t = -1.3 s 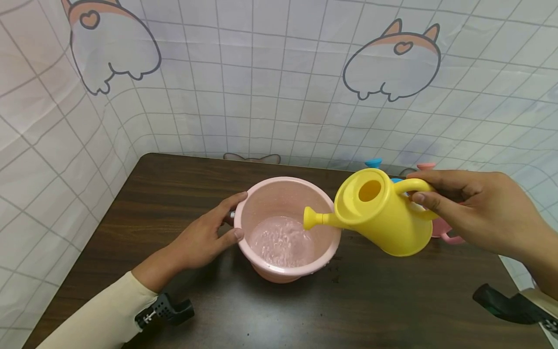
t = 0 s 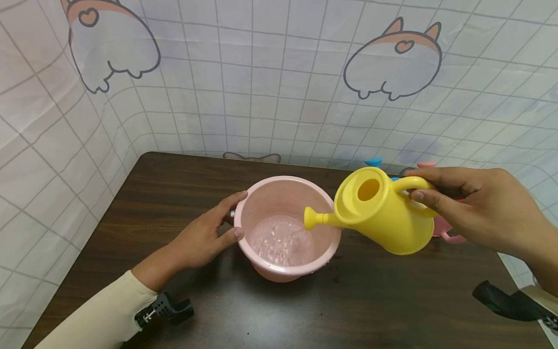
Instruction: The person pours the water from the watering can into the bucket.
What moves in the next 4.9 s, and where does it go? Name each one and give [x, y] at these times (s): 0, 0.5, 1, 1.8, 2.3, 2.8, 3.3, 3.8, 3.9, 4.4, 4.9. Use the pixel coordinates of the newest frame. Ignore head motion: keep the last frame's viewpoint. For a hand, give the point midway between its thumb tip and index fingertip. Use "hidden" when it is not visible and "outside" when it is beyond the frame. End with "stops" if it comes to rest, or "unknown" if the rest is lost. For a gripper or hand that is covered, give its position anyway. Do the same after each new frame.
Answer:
right hand: [405, 186] [404, 185] [403, 185] [403, 186] [404, 185] [404, 187] [402, 186] [397, 183] [396, 183] [395, 181] [389, 177]

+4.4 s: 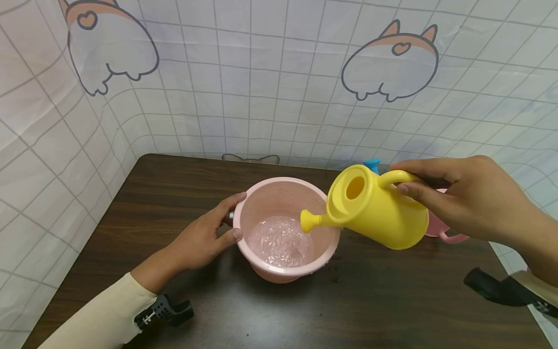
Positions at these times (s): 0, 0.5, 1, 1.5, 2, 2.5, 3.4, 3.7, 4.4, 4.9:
yellow watering can: [378, 207] [376, 205] [373, 205] [374, 205] [371, 202] [367, 201] [368, 202] [374, 206] [387, 224] [390, 232]
right hand: [391, 182] [386, 178] [380, 178] [376, 177] [366, 174] [358, 174] [363, 174] [381, 179] [420, 207] [425, 228]

